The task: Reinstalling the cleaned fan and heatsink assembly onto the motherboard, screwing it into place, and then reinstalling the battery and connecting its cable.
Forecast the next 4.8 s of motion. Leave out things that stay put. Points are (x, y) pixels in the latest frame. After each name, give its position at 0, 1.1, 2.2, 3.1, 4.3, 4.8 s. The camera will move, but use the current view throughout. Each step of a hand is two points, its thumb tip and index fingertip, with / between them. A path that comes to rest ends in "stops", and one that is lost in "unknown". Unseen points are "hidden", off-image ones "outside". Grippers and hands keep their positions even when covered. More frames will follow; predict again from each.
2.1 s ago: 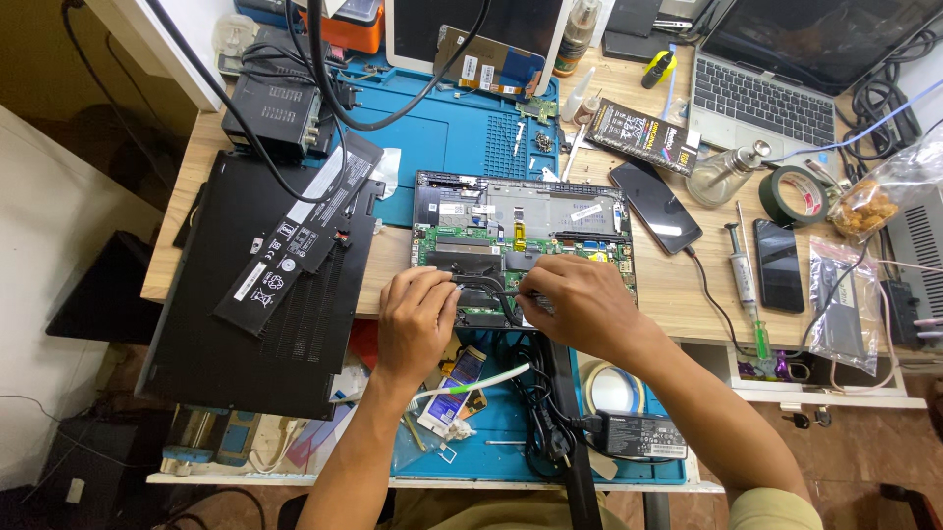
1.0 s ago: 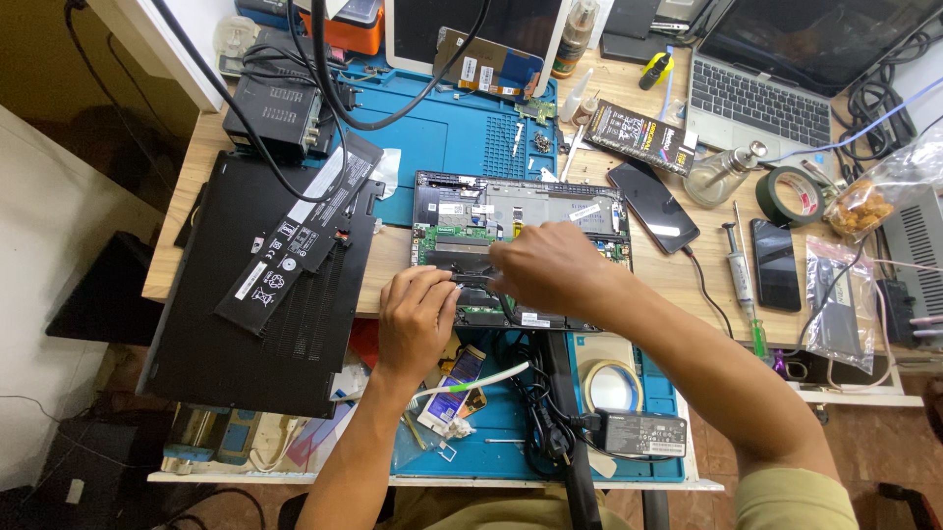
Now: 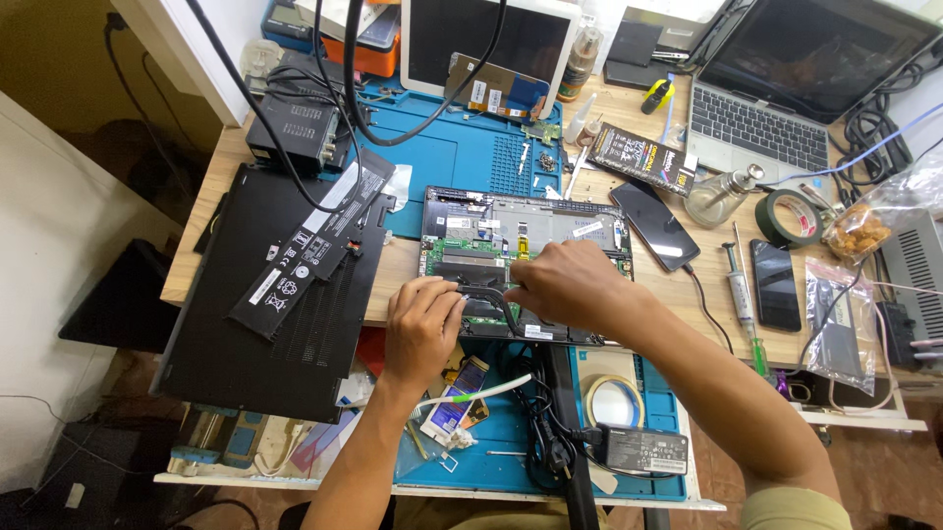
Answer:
small precision screwdriver: (502, 291) (476, 283) (473, 285) (460, 263) (468, 266) (493, 257)
right hand: (517, 292)/(529, 288) (489, 276)/(488, 279) (484, 279)/(485, 286) (453, 269)/(478, 253) (463, 270)/(483, 254) (500, 256)/(500, 257)

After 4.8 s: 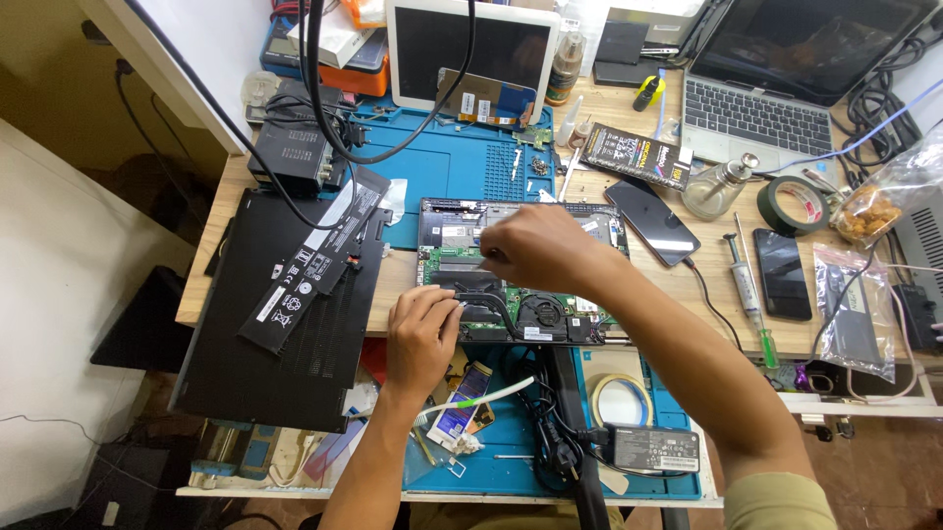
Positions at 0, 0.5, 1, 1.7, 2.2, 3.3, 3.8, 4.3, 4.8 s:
small precision screwdriver: (483, 264) (498, 282) (467, 302) (468, 302) (445, 287) (446, 288) (447, 289) (494, 276) (507, 278)
left hand: (459, 306)/(459, 305) (450, 308)/(458, 303) (446, 312)/(456, 307) (446, 312)/(457, 307) (443, 313)/(455, 310) (446, 311)/(457, 307) (446, 312)/(458, 308) (456, 311)/(460, 298) (477, 321)/(473, 296)
right hand: (490, 261)/(491, 262) (518, 279)/(517, 281) (486, 297)/(483, 301) (484, 300)/(481, 303) (467, 292)/(464, 287) (472, 293)/(471, 281) (456, 295)/(470, 283) (505, 273)/(504, 276) (517, 278)/(516, 282)

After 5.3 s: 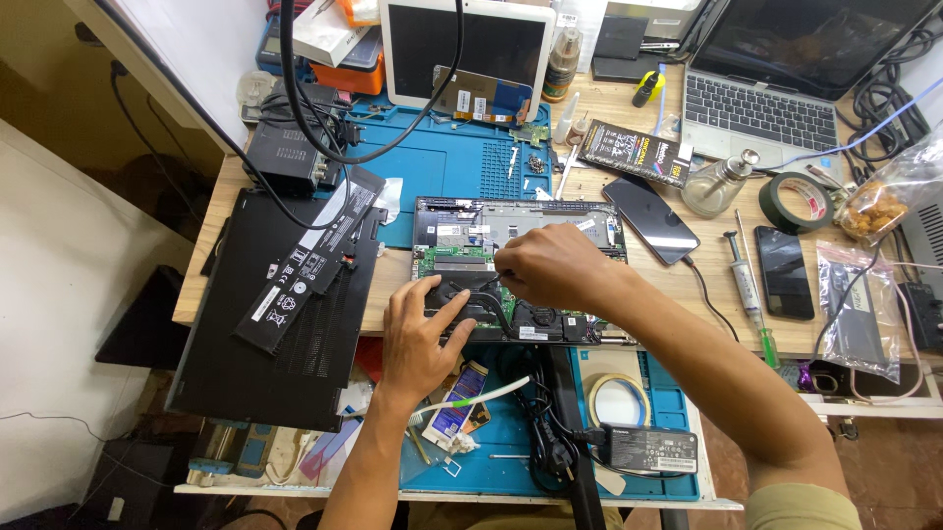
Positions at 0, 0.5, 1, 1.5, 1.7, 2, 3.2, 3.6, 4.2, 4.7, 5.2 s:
small precision screwdriver: (497, 278) (500, 275) (496, 275) (492, 275) (493, 275) (493, 276) (492, 272) (497, 275) (506, 299) stops
left hand: (470, 319)/(466, 296) (469, 321)/(465, 296) (469, 320)/(465, 296) (470, 320)/(466, 297) (469, 320)/(465, 297) (470, 320)/(466, 297) (470, 320)/(466, 296) (469, 320)/(465, 297) (489, 328)/(486, 310) stops
right hand: (510, 278)/(511, 279) (513, 274)/(512, 278) (510, 275)/(510, 280) (491, 279)/(501, 258) (496, 274)/(511, 260) (494, 276)/(496, 255) (493, 279)/(500, 263) (503, 276)/(509, 269) (514, 299)/(510, 301) stops

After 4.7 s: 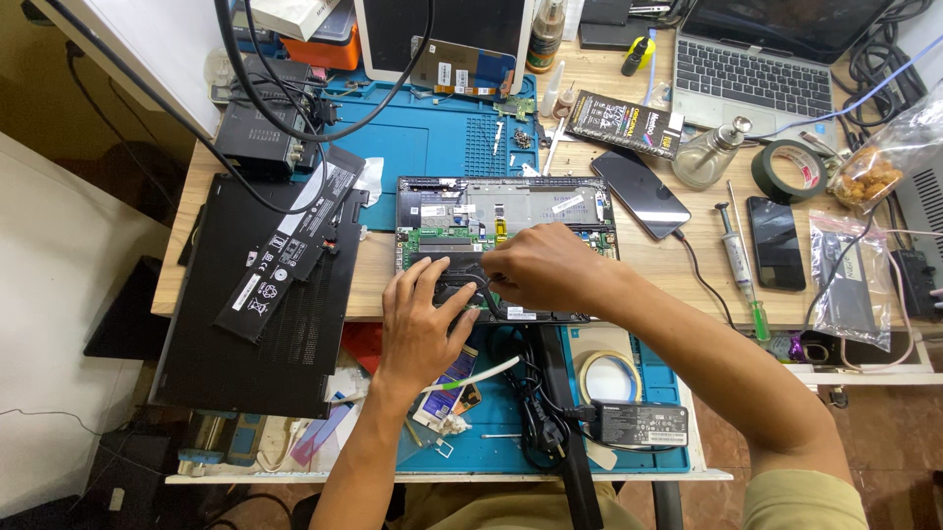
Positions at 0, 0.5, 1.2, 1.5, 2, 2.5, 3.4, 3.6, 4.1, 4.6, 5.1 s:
small precision screwdriver: (491, 278) (485, 276) (477, 273) (479, 273) (453, 254) (443, 256) (436, 255) (437, 256) (434, 257) (432, 256) (428, 250)
left hand: (474, 308)/(472, 290) (473, 309)/(473, 290) (473, 310)/(473, 289) (474, 309)/(472, 290) (443, 296)/(427, 264) stops
right hand: (498, 280)/(497, 280) (494, 280)/(491, 280) (487, 280)/(477, 264) (486, 281)/(484, 272) (460, 252)/(462, 255) (451, 254)/(457, 257) (444, 253)/(450, 252) (444, 252)/(448, 252) (442, 254)/(446, 256) (439, 251)/(447, 257) (433, 258)/(438, 244)

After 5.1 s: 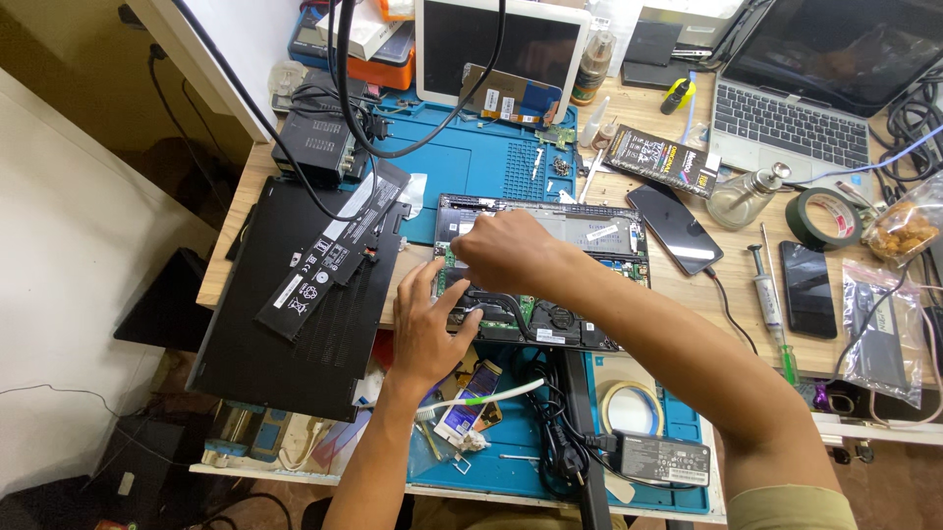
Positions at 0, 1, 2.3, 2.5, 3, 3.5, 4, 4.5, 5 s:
small precision screwdriver: (467, 266) (494, 277) (459, 263) (462, 263) (465, 265) (467, 266) (528, 268) (526, 269) (517, 273)
right hand: (472, 274)/(477, 261) (501, 279)/(501, 283) (462, 280)/(474, 265) (468, 271)/(479, 259) (475, 272)/(481, 261) (471, 271)/(483, 264) (532, 277)/(531, 274) (533, 275)/(531, 276) (529, 274)/(525, 278)

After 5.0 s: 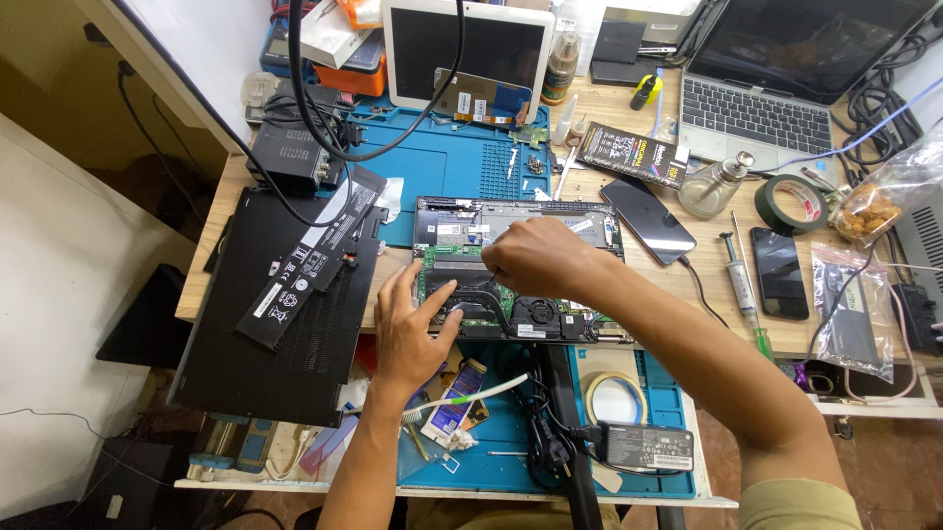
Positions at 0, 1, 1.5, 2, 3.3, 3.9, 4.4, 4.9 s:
small precision screwdriver: (494, 269) (496, 268) (492, 266) (509, 285) (490, 288) (467, 291) (458, 295) (457, 296)
left hand: (458, 312)/(455, 285) (458, 311)/(455, 285) (459, 311)/(456, 285) (457, 311)/(454, 285) (458, 312)/(455, 287) (464, 326)/(440, 287) (464, 329)/(450, 304) (462, 328)/(450, 303)
right hand: (504, 270)/(501, 274) (507, 272)/(501, 274) (497, 271)/(509, 265) (511, 289)/(513, 294) (499, 299)/(501, 290) (476, 293)/(478, 291) (464, 295)/(464, 296) (466, 294)/(462, 296)

